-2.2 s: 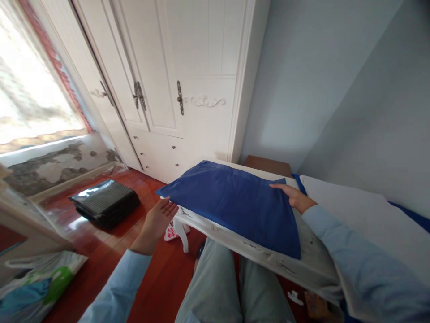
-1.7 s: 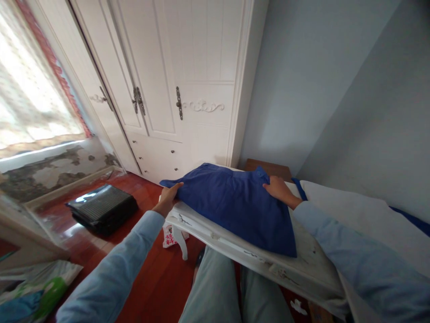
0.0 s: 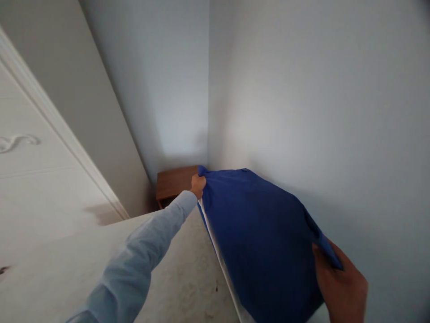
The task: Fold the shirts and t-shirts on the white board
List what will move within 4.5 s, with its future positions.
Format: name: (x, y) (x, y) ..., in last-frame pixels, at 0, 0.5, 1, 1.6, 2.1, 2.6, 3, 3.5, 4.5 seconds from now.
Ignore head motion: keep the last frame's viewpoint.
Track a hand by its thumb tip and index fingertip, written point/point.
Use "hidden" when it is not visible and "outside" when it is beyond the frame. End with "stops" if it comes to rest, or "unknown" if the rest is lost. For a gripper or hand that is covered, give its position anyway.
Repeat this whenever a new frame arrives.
navy work shirt with neon stripes: (262, 242) (263, 244) (269, 250) (278, 257) (276, 274) (244, 238) (241, 241) (253, 275) (253, 275)
right hand: (314, 245)/(316, 239) (304, 263)/(297, 262) (286, 284)/(272, 275) (282, 313)/(276, 302) (268, 249)/(253, 244) unknown

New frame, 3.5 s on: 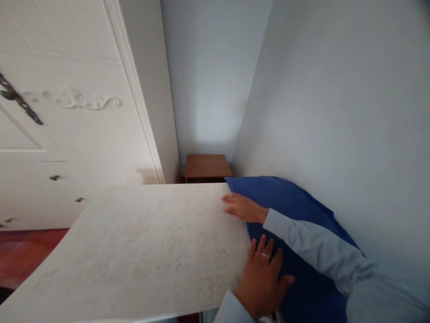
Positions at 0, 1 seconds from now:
left hand: (294, 282)/(284, 252) outside
right hand: (224, 209)/(219, 201) (216, 309)/(215, 275)

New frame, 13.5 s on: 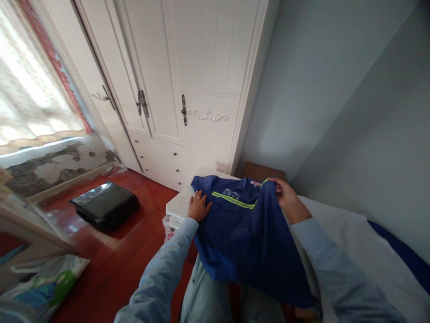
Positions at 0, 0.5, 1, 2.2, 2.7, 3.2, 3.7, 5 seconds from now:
navy work shirt with neon stripes: (245, 233) (199, 221) (191, 223) (203, 220) (201, 221) (201, 224) (203, 217) (202, 206)
right hand: (260, 171)/(269, 177) (205, 192)/(208, 184) (207, 197)/(213, 194) (228, 189)/(230, 184) (219, 190)/(225, 183) (213, 193)/(203, 188) (225, 156)/(228, 156) (208, 169)/(205, 168)

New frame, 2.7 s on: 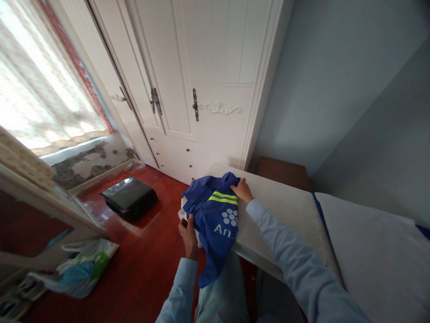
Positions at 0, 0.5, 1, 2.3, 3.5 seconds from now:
navy work shirt with neon stripes: (215, 217) (216, 219) (217, 213) (216, 201) (212, 203)
right hand: (233, 186)/(239, 179) (227, 189)/(216, 184) (239, 151)/(242, 151) (221, 165)/(217, 163) (411, 263)/(407, 255)

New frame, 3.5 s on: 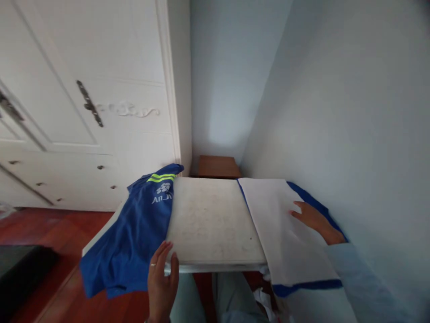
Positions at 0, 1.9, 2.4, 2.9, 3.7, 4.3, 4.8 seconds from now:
white t-shirt: (289, 229) hidden (249, 254) (180, 278) (144, 220) (142, 227) (142, 227)

